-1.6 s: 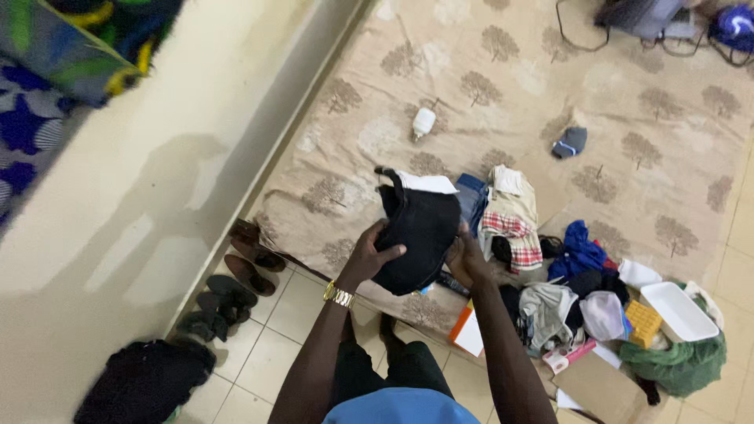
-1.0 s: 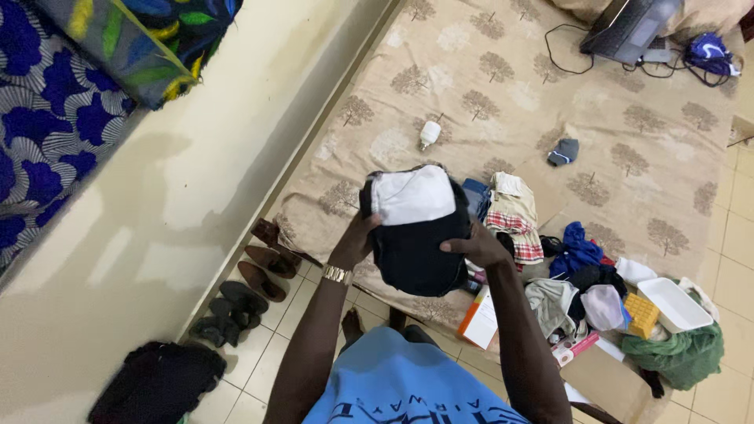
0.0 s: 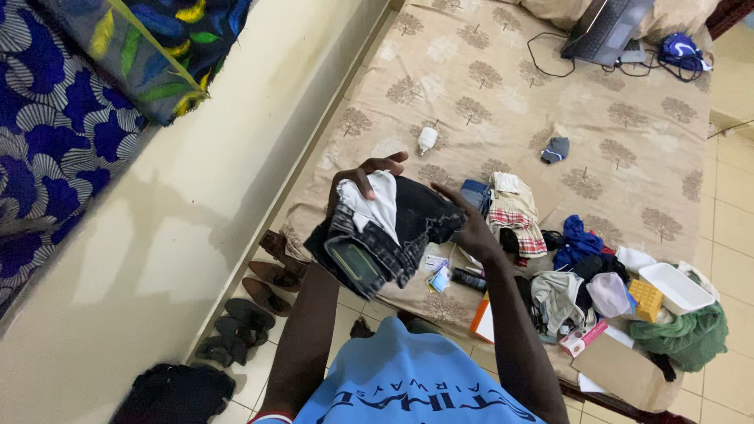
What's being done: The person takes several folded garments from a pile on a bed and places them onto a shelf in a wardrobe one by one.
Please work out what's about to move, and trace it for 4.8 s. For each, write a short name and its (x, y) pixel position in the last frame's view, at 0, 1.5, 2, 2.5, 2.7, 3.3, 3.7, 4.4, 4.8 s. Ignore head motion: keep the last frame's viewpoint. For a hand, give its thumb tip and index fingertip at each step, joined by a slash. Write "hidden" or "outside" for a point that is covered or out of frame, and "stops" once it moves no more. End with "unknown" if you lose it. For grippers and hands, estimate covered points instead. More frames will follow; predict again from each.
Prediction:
folded black denim shorts: (386, 231) (373, 210) (339, 217) (337, 249) (330, 246) (301, 257) (300, 299) outside outside
left hand: (385, 190)/(384, 187) (350, 217)/(333, 180) (313, 219)/(296, 206) (259, 228)/(270, 218) (299, 251)/(291, 233) (277, 277)/(263, 254) (240, 348)/(190, 338) outside outside
right hand: (433, 233)/(436, 188) (393, 209)/(430, 157) (359, 210)/(387, 147) (350, 236)/(348, 217) (335, 225)/(336, 205) (328, 266)/(311, 221) (298, 284)/(287, 254) outside/(205, 382) outside/(180, 421)

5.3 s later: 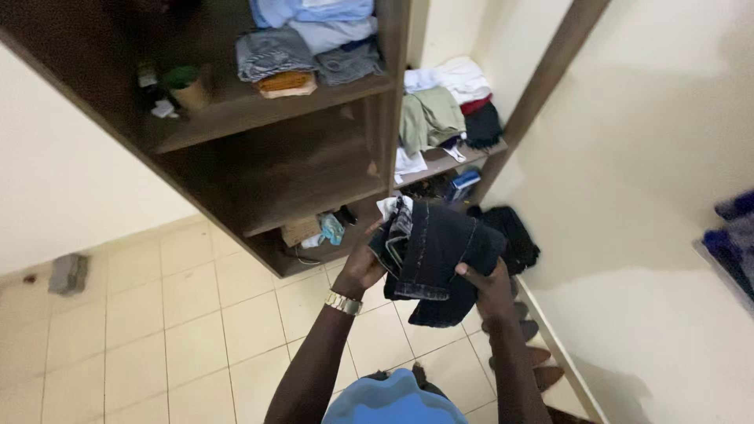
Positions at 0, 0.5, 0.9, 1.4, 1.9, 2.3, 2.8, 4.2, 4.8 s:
folded black denim shorts: (437, 257) (400, 239) (362, 213) (305, 151) (263, 84) (244, 29) (240, 19) stops
left hand: (380, 223)/(396, 219) (383, 241)/(368, 220) (343, 216)/(328, 203) (287, 159)/(288, 152) (233, 84)/(232, 83) (223, 28)/(227, 37) (226, 16)/(227, 33) (262, 52)/(239, 3) (268, 56)/(240, 0)
right hand: (455, 267)/(462, 240) (421, 235)/(425, 213) (379, 221)/(390, 186) (320, 149)/(346, 120) (286, 86)/(300, 39) (273, 18)/outside outside (246, 19)/outside (248, 20)/(250, 5)

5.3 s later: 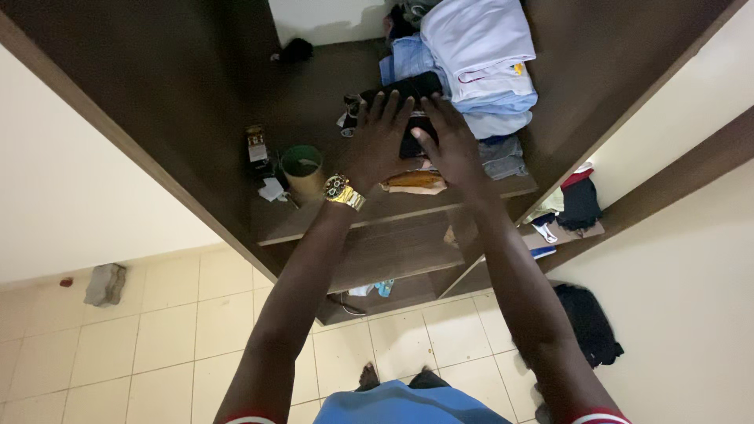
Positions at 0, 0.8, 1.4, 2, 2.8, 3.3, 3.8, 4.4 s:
folded black denim shorts: (406, 115) (407, 120) (406, 121) (389, 120) (386, 112) (366, 96) (342, 56) (349, 40)
stack of folded grey and orange garments: (413, 180) (413, 180) (413, 180) (413, 180) (401, 167) (384, 144) hidden hidden
left hand: (423, 167)/(408, 98) (413, 167)/(404, 107) (413, 173)/(404, 114) (387, 160)/(343, 143) (393, 145)/(375, 139) (373, 124)/(322, 126) (346, 67)/(317, 81) (344, 59)/(327, 66)
right hand: (415, 132)/(426, 101) (414, 143)/(425, 104) (410, 156)/(422, 112) (415, 147)/(439, 92) (414, 182)/(410, 114) (407, 135)/(379, 98) (376, 88)/(360, 58) (364, 71)/(358, 41)

